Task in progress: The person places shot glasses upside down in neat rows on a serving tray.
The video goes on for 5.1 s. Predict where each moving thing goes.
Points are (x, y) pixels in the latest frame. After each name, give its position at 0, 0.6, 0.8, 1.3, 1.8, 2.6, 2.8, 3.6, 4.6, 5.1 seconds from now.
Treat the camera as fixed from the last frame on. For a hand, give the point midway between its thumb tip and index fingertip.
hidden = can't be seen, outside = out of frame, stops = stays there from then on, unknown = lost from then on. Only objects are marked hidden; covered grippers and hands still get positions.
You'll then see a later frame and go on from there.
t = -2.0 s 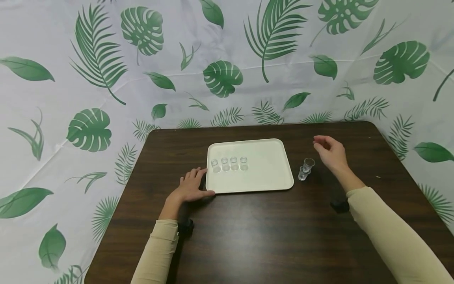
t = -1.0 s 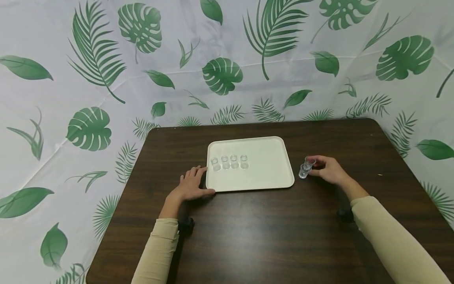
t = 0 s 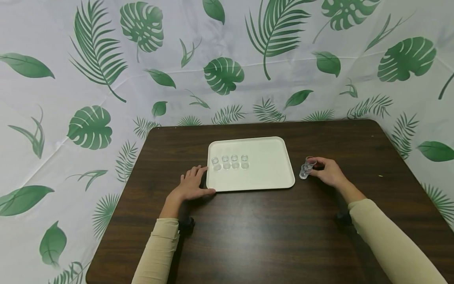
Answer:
clear shot glass: (309, 164) (309, 163) (311, 161) (316, 150) (299, 137) (266, 150) (262, 154) (255, 162) stops
right hand: (310, 166) (310, 165) (312, 164) (316, 153) (302, 139) (269, 148) (264, 152) (256, 158) (256, 154) (272, 149)

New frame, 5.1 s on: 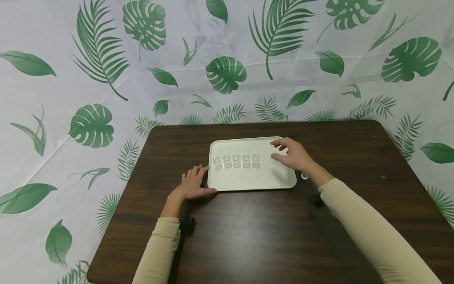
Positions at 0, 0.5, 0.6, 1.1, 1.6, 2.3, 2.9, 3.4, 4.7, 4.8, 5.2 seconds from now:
clear shot glass: (306, 174) (306, 174) (306, 174) (306, 174) (307, 172) (307, 171) (309, 167) (321, 151) (281, 152) (279, 154) (271, 161)
right hand: (274, 149) (311, 149) (315, 154) (314, 170) (307, 174) (308, 172) (310, 169) (322, 153) (285, 150) (281, 151) (272, 155)

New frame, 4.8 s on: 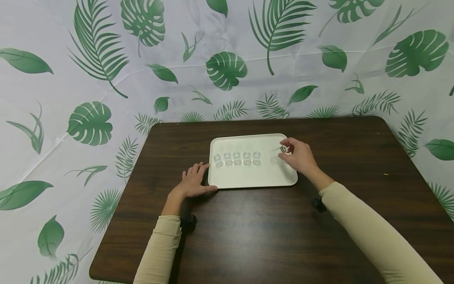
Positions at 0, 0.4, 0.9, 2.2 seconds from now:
clear shot glass: (279, 151) (271, 158) (267, 159) (266, 159)
right hand: (282, 149) (272, 153) (268, 154) (275, 154)

